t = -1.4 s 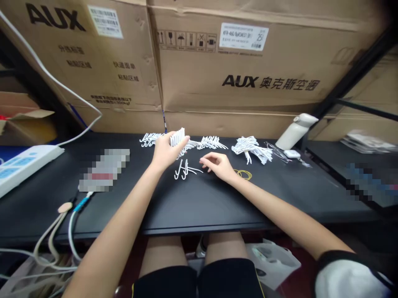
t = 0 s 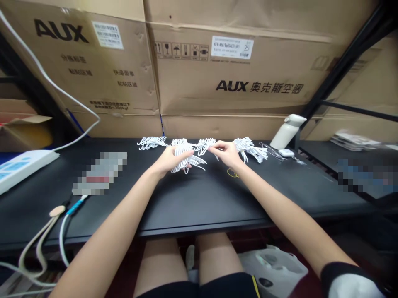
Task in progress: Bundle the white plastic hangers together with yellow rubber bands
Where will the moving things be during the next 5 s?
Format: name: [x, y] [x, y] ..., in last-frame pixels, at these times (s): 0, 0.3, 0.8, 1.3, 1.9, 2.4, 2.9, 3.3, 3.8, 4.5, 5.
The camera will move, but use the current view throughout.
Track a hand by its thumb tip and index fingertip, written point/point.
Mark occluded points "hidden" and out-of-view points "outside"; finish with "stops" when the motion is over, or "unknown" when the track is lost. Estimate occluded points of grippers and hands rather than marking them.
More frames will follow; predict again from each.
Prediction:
single white plastic hanger: [204, 147] [199, 154] [198, 156] hidden hidden hidden hidden hidden hidden hidden hidden
single white plastic hanger: hidden hidden hidden hidden hidden [190, 164] [210, 141] [201, 148] [201, 148] [200, 148] [195, 154]
left hand: [196, 152]/[193, 156] [196, 153]/[193, 158] [199, 155]/[197, 159] [201, 156]/[198, 160] [196, 149]/[195, 153] [186, 145]/[185, 147] [189, 146]/[188, 150] [196, 150]/[194, 154] stops
right hand: [209, 148]/[211, 151] [201, 155]/[203, 159] [201, 154]/[203, 159] [198, 158]/[201, 162] [203, 148]/[200, 155] [196, 163]/[196, 163] [214, 147]/[215, 150] [207, 150]/[209, 152] [207, 149]/[209, 151] [207, 150]/[208, 152] [202, 156]/[203, 157]

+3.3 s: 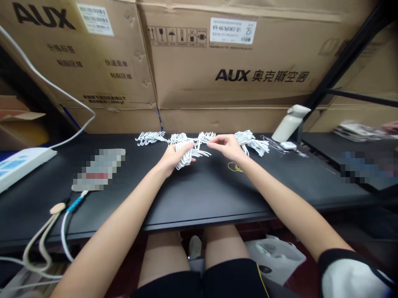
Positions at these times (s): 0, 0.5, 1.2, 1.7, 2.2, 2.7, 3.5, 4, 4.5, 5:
single white plastic hanger: [200, 142] [199, 142] [199, 142] [194, 148] hidden hidden hidden hidden hidden hidden
left hand: [195, 145]/[193, 148] [195, 144]/[194, 147] [195, 143]/[194, 147] [194, 144]/[194, 149] [196, 145]/[194, 152] [196, 147]/[194, 153] [201, 152]/[197, 155] stops
right hand: [207, 145]/[209, 147] [207, 144]/[208, 145] [206, 144]/[207, 146] [202, 150]/[202, 151] [201, 152]/[201, 153] [197, 155]/[198, 156] [197, 155]/[197, 160] stops

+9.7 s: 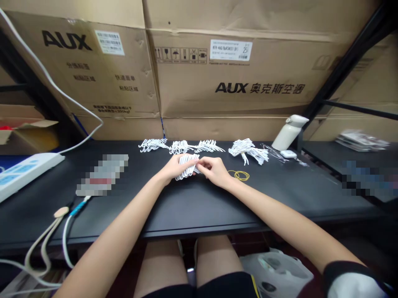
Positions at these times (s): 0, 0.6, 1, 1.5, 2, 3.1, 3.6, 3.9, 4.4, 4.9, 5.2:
bunch of white plastic hangers: [188, 166] [188, 166] [188, 167] [188, 164] [187, 164] [184, 163] [184, 162] [182, 161] [182, 161] [186, 163] [188, 162]
yellow rubber band: [232, 174] [232, 174] [232, 174] [232, 174] [226, 176] [213, 155] [210, 153] [208, 154] [207, 152] [197, 165] [197, 164]
left hand: [200, 161]/[197, 163] [200, 160]/[197, 164] [200, 164]/[197, 164] [198, 159]/[194, 162] [198, 158]/[193, 162] [195, 155]/[191, 159] [194, 154]/[192, 158] [191, 152]/[190, 154] [190, 152]/[188, 153] [196, 154]/[194, 152] [195, 154]/[194, 151]
right hand: [197, 165]/[197, 170] [197, 166]/[197, 170] [197, 167]/[196, 171] [231, 174]/[228, 170] [231, 171]/[231, 171] [213, 148]/[217, 145] [215, 156]/[216, 145] [212, 158]/[211, 146] [207, 154]/[212, 147] [194, 174]/[198, 167] [192, 170]/[204, 160]

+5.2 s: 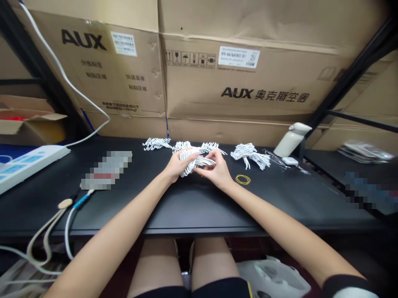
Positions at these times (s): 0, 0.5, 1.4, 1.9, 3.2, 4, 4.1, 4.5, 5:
bunch of white plastic hangers: [191, 162] [192, 162] [183, 158] [185, 158] [195, 167] [195, 164] [195, 163] [196, 164] [199, 164]
yellow rubber band: [201, 164] [199, 165] [193, 164] [191, 163] [205, 163] [206, 157] [206, 156] [207, 158] [210, 157]
left hand: [199, 155]/[198, 152] [202, 158]/[199, 156] [184, 147]/[184, 151] [186, 148]/[186, 152] [204, 161]/[205, 164] [203, 161]/[204, 156] [204, 161]/[205, 156] [206, 163]/[205, 157] [208, 168]/[206, 155]
right hand: [195, 170]/[207, 162] [196, 172]/[201, 167] [195, 167]/[193, 165] [193, 173]/[190, 175] [205, 156]/[209, 159] [207, 155]/[206, 150] [208, 156]/[207, 150] [212, 151]/[210, 149] [213, 149]/[210, 145]

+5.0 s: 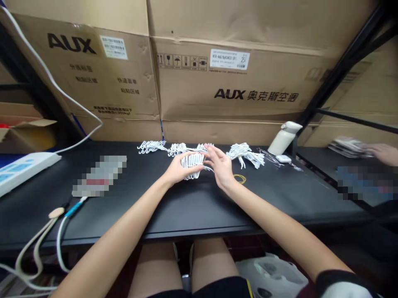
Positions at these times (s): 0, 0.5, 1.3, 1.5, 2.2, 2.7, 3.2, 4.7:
bunch of white plastic hangers: [194, 166] [199, 170] [200, 169] [203, 167] [199, 165] [198, 166] [199, 165] [205, 171]
left hand: [203, 169]/[201, 156] [204, 179]/[205, 167] [205, 182]/[204, 166] [204, 179]/[202, 169] [203, 170]/[200, 164] [202, 170]/[199, 164] [202, 169]/[198, 163] [205, 175]/[205, 171]
right hand: [207, 150]/[205, 147] [189, 176]/[188, 160] [196, 173]/[193, 167] [197, 172]/[195, 158] [208, 161]/[205, 160] [205, 165]/[203, 166] [207, 166]/[207, 167] [202, 160]/[202, 158]

